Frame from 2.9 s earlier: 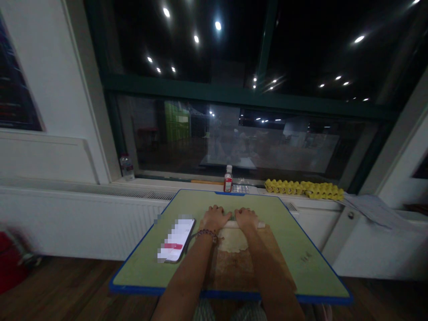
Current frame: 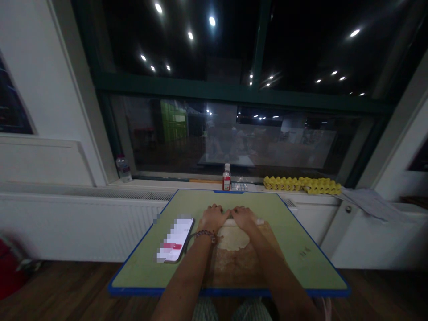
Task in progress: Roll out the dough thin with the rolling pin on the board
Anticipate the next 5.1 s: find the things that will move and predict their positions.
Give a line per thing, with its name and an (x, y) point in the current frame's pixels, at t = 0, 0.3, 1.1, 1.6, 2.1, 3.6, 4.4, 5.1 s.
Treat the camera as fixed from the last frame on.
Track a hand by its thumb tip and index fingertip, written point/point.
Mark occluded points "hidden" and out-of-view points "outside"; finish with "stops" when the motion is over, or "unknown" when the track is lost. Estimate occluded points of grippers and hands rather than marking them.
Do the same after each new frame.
pale wooden rolling pin: (233, 222) (233, 224) (241, 216) (251, 214) (250, 215) (249, 215) (247, 216) (245, 215)
left hand: (229, 211)/(222, 214) (229, 216)/(225, 218) (219, 210)/(220, 201) (230, 224)/(234, 220) (234, 229)/(237, 222) (228, 220)/(231, 219) (235, 231)/(238, 221) (234, 230)/(238, 220)

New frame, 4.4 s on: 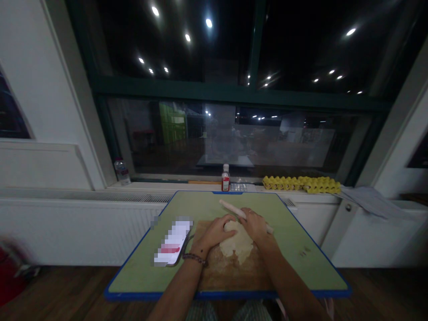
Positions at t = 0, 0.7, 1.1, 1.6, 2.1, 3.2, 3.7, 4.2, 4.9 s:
pale wooden rolling pin: (246, 217) (245, 216) (246, 213) (245, 213) (245, 214) (244, 215) (243, 215) (239, 219) (232, 231)
flattened sheet of dough: (235, 242) (235, 241) (232, 234) (232, 232) (232, 235) (232, 238) (232, 239) (231, 239) (231, 243)
left hand: (234, 232)/(237, 223) (233, 231)/(237, 221) (228, 225)/(229, 217) (227, 223)/(227, 212) (229, 225)/(231, 220) (226, 221)/(231, 220) (226, 219)/(229, 220) (212, 208)/(214, 204) (222, 220)/(219, 212)
right hand: (241, 217)/(242, 213) (240, 216)/(240, 211) (241, 214)/(241, 209) (241, 214)/(241, 209) (240, 215)/(240, 210) (239, 216)/(239, 212) (239, 216)/(239, 212) (235, 221)/(233, 215) (236, 221)/(235, 218)

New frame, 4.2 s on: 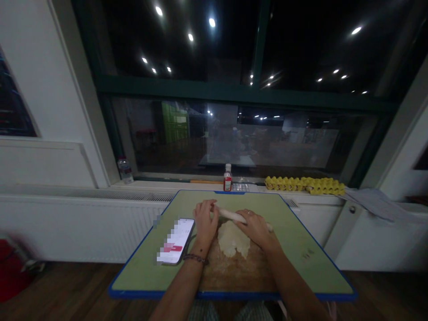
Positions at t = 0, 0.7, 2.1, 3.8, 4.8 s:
pale wooden rolling pin: (241, 219) (235, 231) (235, 227) stops
left hand: (214, 207)/(217, 204) (224, 219)/(221, 212) (226, 216)/(217, 205) unknown
right hand: (237, 221)/(236, 215) (238, 221)/(237, 218) (237, 211)/(242, 205) (239, 212)/(242, 212) (239, 212)/(241, 213)

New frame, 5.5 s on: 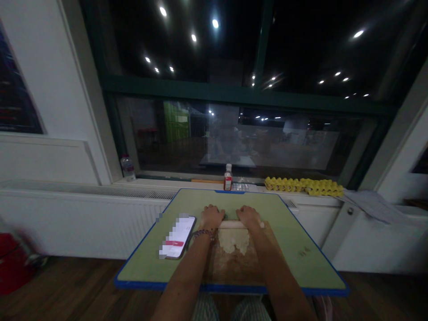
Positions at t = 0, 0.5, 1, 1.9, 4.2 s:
left hand: (222, 210)/(218, 215) (222, 210)/(218, 215) (223, 210)/(218, 215) (223, 210)/(218, 215) (230, 225)/(227, 217)

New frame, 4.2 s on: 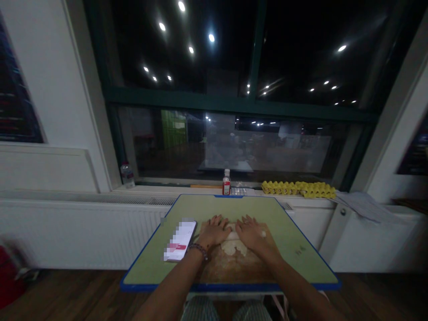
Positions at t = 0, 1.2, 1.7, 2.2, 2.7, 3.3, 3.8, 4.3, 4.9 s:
left hand: (230, 228)/(227, 221) (231, 219)/(227, 213) (229, 215)/(223, 210) (228, 213)/(224, 212) (227, 214)/(223, 214) (230, 217)/(223, 215) unknown

